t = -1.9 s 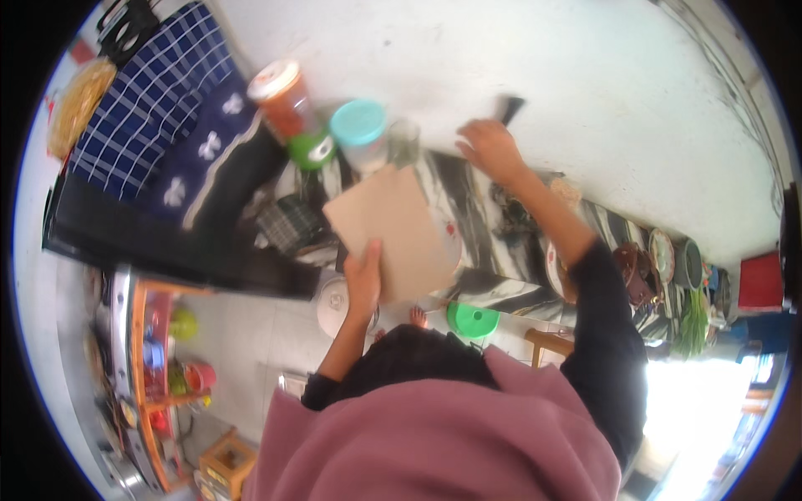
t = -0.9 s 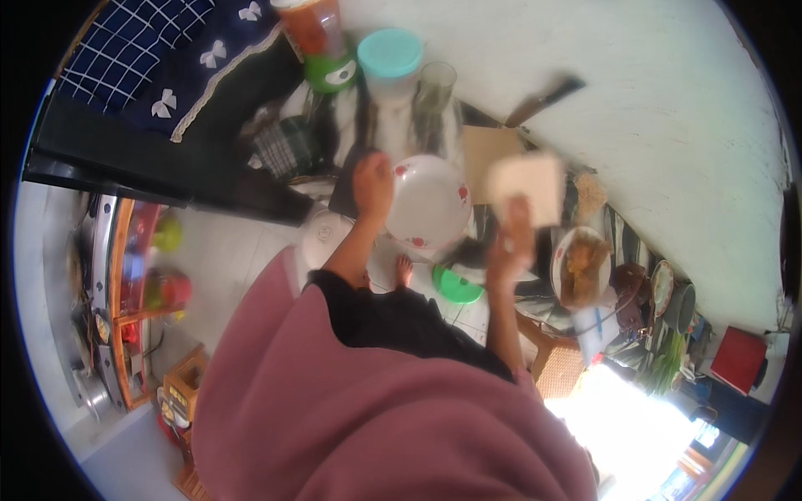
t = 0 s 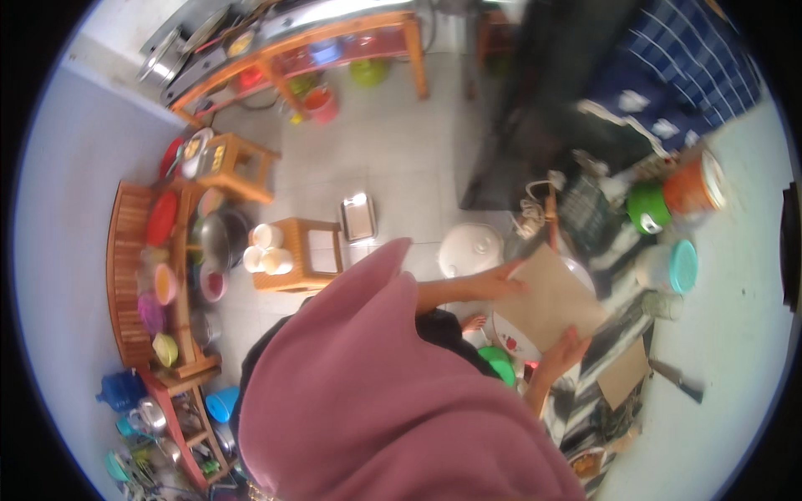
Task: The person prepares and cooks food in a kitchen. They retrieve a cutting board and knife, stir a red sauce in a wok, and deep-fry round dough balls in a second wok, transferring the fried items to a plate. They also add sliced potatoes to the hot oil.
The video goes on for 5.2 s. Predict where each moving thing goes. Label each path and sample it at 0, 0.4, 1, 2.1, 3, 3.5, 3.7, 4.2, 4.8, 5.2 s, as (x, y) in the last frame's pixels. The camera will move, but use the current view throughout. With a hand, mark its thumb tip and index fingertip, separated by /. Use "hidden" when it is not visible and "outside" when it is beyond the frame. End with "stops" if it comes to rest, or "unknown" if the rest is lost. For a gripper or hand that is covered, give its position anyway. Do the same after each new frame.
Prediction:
brown paper sheet: (549, 298) (366, 155) (283, 91) (215, 114) (223, 114) (227, 114) (227, 114) (228, 115) stops
white plate with red flowers: (541, 313) (339, 154) (277, 80) (211, 108) (215, 106) (221, 107) (220, 106) (221, 107) stops
left hand: (527, 287)/(533, 267) (325, 157)/(337, 154) (263, 100)/(268, 103) (201, 125)/(206, 128) (209, 124)/(214, 127) (212, 124)/(217, 126) (212, 122)/(219, 125) (214, 124)/(220, 125) (215, 126)/(221, 129) (217, 128)/(220, 134)
right hand: (573, 329)/(582, 324) (400, 150)/(405, 145) (282, 70)/(280, 59) outside outside outside outside outside outside outside

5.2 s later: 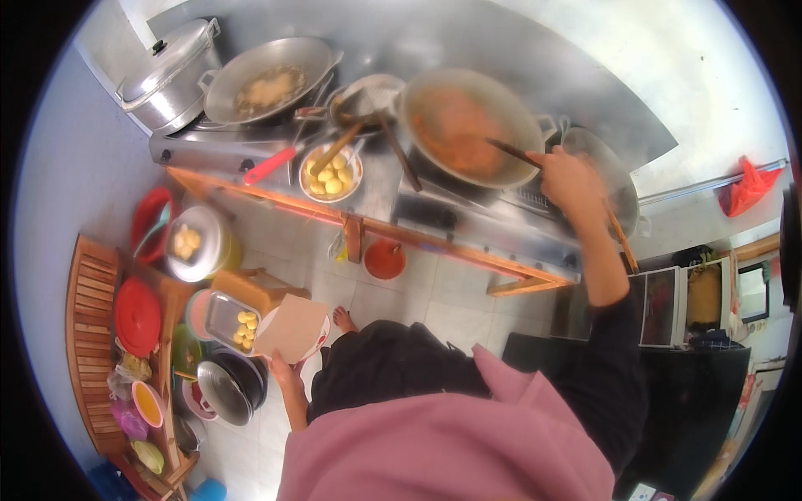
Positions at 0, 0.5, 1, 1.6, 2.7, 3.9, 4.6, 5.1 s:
brown paper sheet: (291, 328) (298, 331) (311, 342) (302, 333) (239, 257) (222, 235) (216, 171) (226, 210)
white plate with red flowers: (293, 332) (302, 334) (314, 346) (305, 336) (238, 263) (224, 239) (218, 175) (228, 215)
dark-handled spatula: (511, 150) (515, 154) (508, 157) (509, 166) stops
dark-handled metal skimmer: (376, 100) (376, 100) (376, 100) (376, 100) (302, 28) (261, 84) (227, 80) (268, 90)
batch of golden fried balls: (269, 90) (269, 90) (269, 90) (269, 90) (269, 90) (250, 93) (264, 104) (264, 104)
left hand: (274, 348)/(270, 339) (282, 352)/(276, 344) (292, 362)/(288, 353) (285, 357)/(280, 350) (215, 280)/(219, 275) (201, 258)/(205, 251) (194, 188)/(202, 180) (201, 232)/(205, 224)
right hand: (550, 171)/(529, 151) (545, 189)/(530, 166) (532, 189)/(517, 165) (444, 214)/(447, 215) (358, 81)/(366, 67) (313, 111)/(315, 99) (310, 123)/(295, 97) (305, 126)/(308, 102)

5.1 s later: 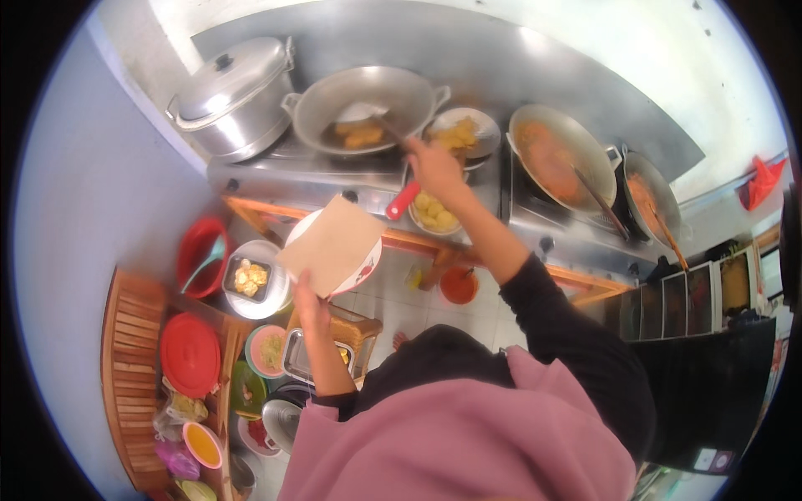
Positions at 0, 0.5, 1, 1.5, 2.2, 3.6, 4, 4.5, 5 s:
brown paper sheet: (331, 245) (389, 270) (443, 250) (448, 266) (454, 258) (374, 287) (341, 311) (327, 318) (317, 348)
white plate with red flowers: (333, 250) (390, 275) (443, 255) (472, 277) (468, 261) (378, 290) (347, 313) (334, 322) (323, 352)
dark-handled metal skimmer: (366, 119) (362, 114) (362, 114) (362, 114) (362, 114) (362, 114) (362, 114) (360, 67) (377, 87)
round strainer with light wooden handle: (462, 135) (462, 136) (474, 174) (500, 227) (505, 211) (468, 141) (453, 135) stops
batch of golden fried balls: (457, 134) (456, 136) (466, 182) (502, 244) (474, 260) (378, 293) (345, 315) (328, 327) (321, 353)
left hand: (304, 270)/(303, 260) (361, 285)/(360, 275) (412, 260)/(413, 255) (440, 266)/(439, 258) (434, 268)/(428, 255) (345, 310)/(352, 298) (318, 337)/(322, 325) (307, 351)/(308, 339) (306, 384)/(300, 373)
right hand: (419, 159)/(420, 136) (458, 177)/(457, 178) (530, 266)/(523, 249) (576, 328)/(575, 298) (588, 314)/(589, 281) (499, 214)/(492, 209) (459, 160)/(463, 140) (444, 85)/(436, 70) (458, 72)/(447, 67)

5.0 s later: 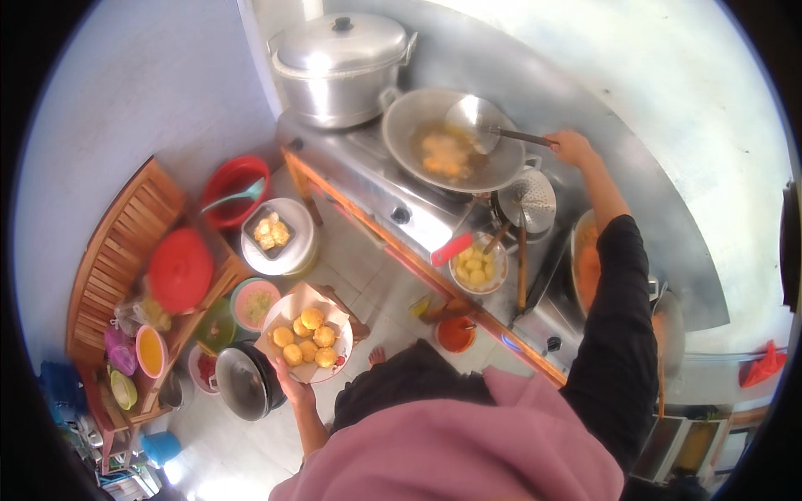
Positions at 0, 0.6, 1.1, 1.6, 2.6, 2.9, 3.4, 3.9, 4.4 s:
brown paper sheet: (303, 332) (312, 328) (315, 334) (314, 328) (329, 318) (326, 319) (325, 318) (349, 315) (364, 323)
white plate with red flowers: (307, 338) (318, 332) (320, 339) (316, 333) (332, 325) (329, 326) (327, 325) (352, 321) (363, 331)
dark-handled metal skimmer: (474, 124) (438, 150) (431, 134) (467, 137) (574, 171) (562, 183) (530, 204) (518, 205) (462, 192)
batch of golden fried balls: (306, 339) (317, 334) (319, 340) (314, 333) (329, 325) (326, 326) (326, 325) (347, 322) (358, 328)
batch of golden fried balls: (445, 154) (421, 146) (414, 129) (453, 130) (571, 160) (559, 173) (529, 203) (505, 209) (407, 27)
left hand: (277, 359)/(276, 344) (289, 355)/(287, 341) (292, 363)/(289, 351) (285, 354)/(288, 341) (293, 332)/(301, 321) (290, 335)/(299, 325) (290, 332)/(299, 321) (308, 321)/(317, 309) (328, 311)/(344, 306)
right hand: (553, 147)/(545, 137) (519, 188)/(513, 181) (501, 177)/(499, 169) (531, 205)/(530, 199) (568, 247)/(571, 245) (552, 248)/(555, 245) (531, 257)/(531, 262) (525, 267)/(533, 272) (405, 353)/(401, 344)

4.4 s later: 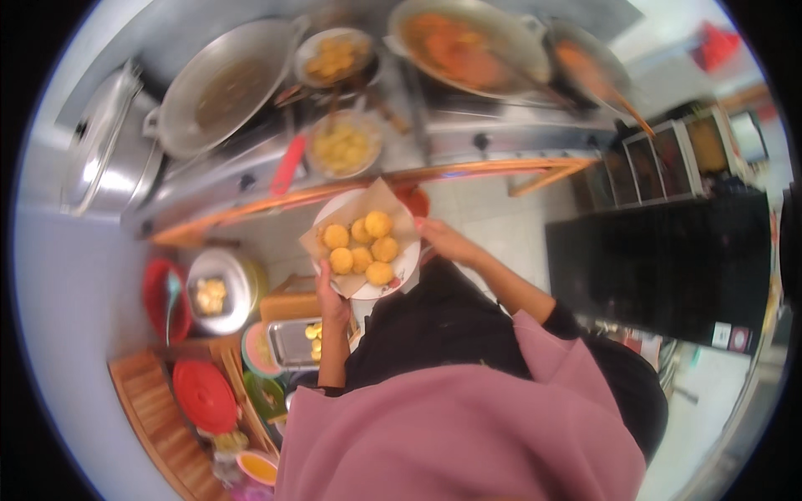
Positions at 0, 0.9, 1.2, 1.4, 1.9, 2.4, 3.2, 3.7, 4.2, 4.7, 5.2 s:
brown paper sheet: (360, 238) (477, 289) (533, 378) (591, 401) hidden hidden hidden hidden hidden hidden hidden
white plate with red flowers: (366, 244) (468, 296) (530, 372) (589, 395) hidden hidden hidden hidden hidden hidden hidden
dark-handled spatula: (520, 75) hidden hidden hidden hidden hidden (343, 4) outside (403, 7) (409, 1) (417, 21)
batch of golden fried balls: (360, 247) (464, 289) (533, 371) (592, 392) hidden hidden hidden hidden hidden hidden hidden
left hand: (323, 261)/(330, 247) (459, 227)/(469, 242) (480, 237)/(482, 251) (470, 235)/(471, 228) (502, 241)/(496, 239) (405, 352)/(394, 361) (321, 304)/(320, 309) (378, 345)/(379, 346) (322, 288)/(325, 292) (324, 346)/(329, 349) (234, 292)/(243, 296)
right hand: (417, 222)/(404, 222) (478, 347)/(491, 337) (509, 410)/(514, 401) (572, 416)/(572, 411) (646, 336)/(643, 335) (597, 319)/(594, 322) (383, 4)/outside outside outside outside outside

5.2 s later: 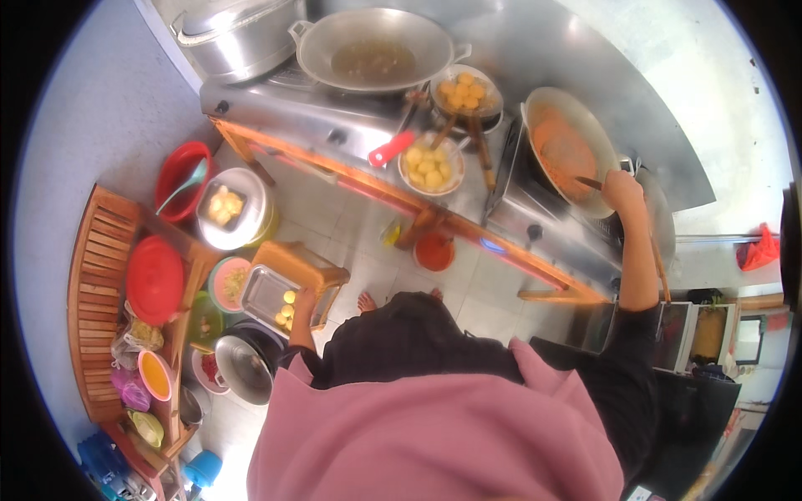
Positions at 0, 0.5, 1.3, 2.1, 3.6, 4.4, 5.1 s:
dark-handled spatula: (588, 183) (583, 165) (609, 177) (584, 159) (589, 178) (597, 179) (582, 171)
patterned bowl of yellow potato balls: (430, 165) (432, 166) (421, 189) (370, 229) (319, 273) (323, 262) (324, 266)
left hand: (314, 282)/(318, 287) (399, 165)/(404, 170) (387, 189)/(394, 196) (328, 240)/(332, 243) (282, 286)/(290, 285) (284, 276)/(294, 275) unknown

